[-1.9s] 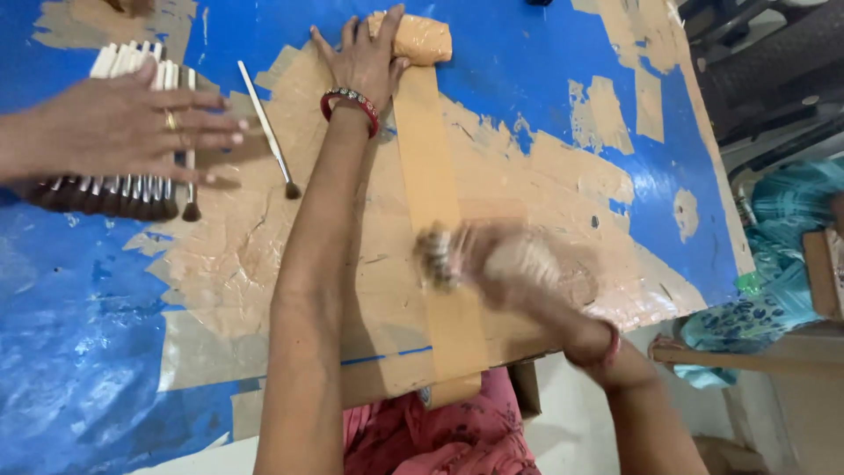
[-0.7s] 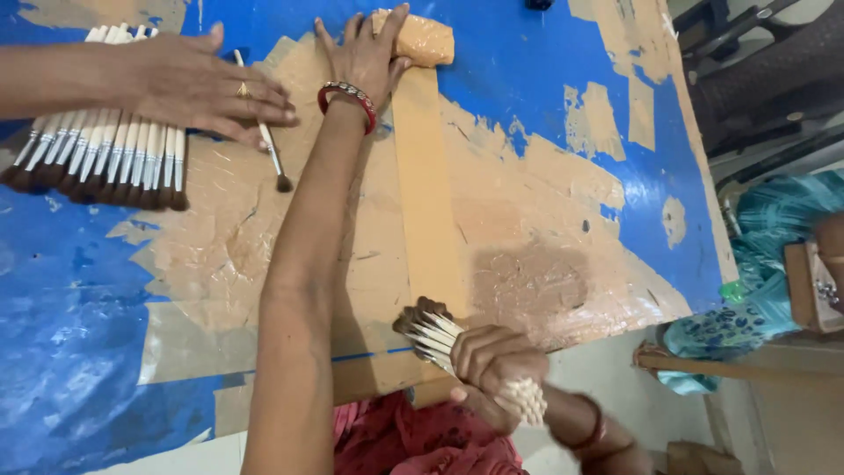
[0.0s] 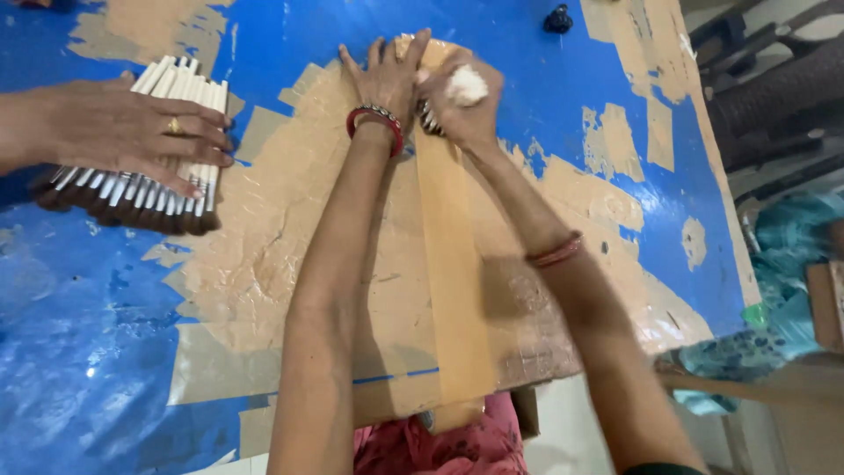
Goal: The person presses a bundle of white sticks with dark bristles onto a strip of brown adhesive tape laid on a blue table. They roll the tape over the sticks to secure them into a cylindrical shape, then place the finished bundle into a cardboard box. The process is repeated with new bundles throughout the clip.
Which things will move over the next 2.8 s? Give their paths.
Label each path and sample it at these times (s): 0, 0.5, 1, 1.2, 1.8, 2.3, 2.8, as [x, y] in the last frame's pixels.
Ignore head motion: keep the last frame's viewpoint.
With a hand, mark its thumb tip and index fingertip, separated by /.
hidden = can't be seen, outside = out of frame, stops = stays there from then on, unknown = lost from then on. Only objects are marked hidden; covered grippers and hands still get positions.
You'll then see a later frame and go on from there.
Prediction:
bundle of white brushes with dark bristles: [452, 100] [493, 232] [524, 406] [526, 397] [507, 172] [592, 222] [567, 236]
right hand: [446, 59]/[458, 65] [484, 223]/[495, 228] [532, 434]/[557, 440] [507, 397]/[529, 406] [493, 145]/[521, 148] [532, 206]/[553, 191] [520, 235]/[536, 207]

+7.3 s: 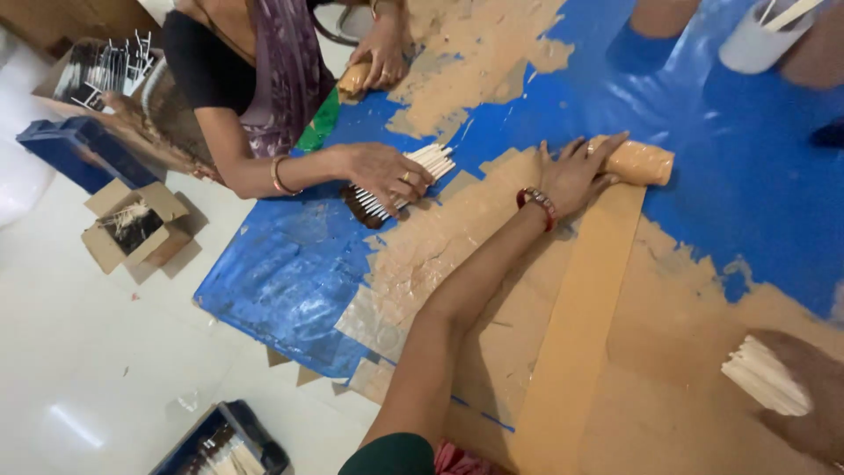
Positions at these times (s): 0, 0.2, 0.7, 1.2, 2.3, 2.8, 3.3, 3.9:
bundle of white brushes with dark bristles: [789, 388] [814, 389] [843, 399] [797, 386] [776, 366] [788, 379] [841, 403] [841, 403]
left hand: [616, 177]/[624, 131] [619, 177]/[628, 129] [623, 177]/[629, 130] [627, 181]/[632, 134] [625, 173]/[634, 125] [613, 183]/[621, 137] [624, 174]/[633, 126] [630, 163]/[645, 114]
right hand: [758, 405]/[765, 330] [752, 392]/[756, 323] [737, 372]/[777, 295] [787, 340]/outside [772, 312]/[823, 282] [839, 349]/[807, 348] [717, 330]/[736, 343] [692, 338]/[716, 355]

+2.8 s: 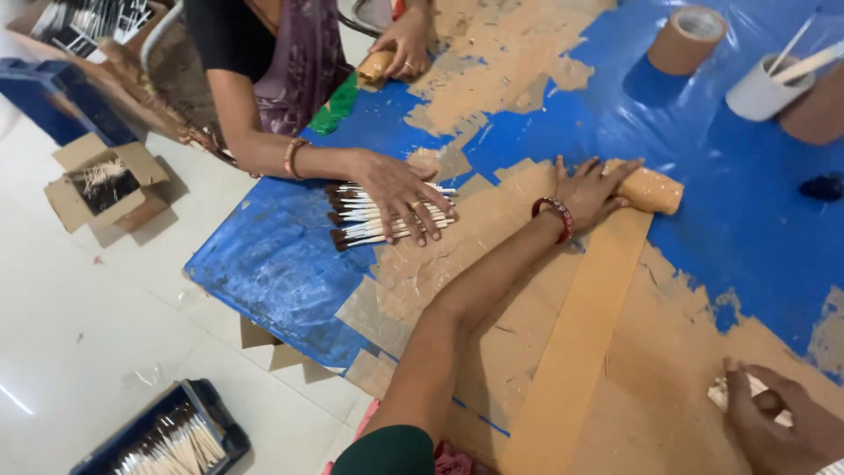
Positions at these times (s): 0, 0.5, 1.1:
bundle of white brushes with dark bristles: [765, 406] [833, 434] [833, 434]
left hand: [627, 203]/[641, 160] [639, 195]/[655, 150] [646, 186]/[668, 140]
right hand: [812, 383]/[783, 379] [716, 355]/[732, 369] [692, 361]/[712, 379]

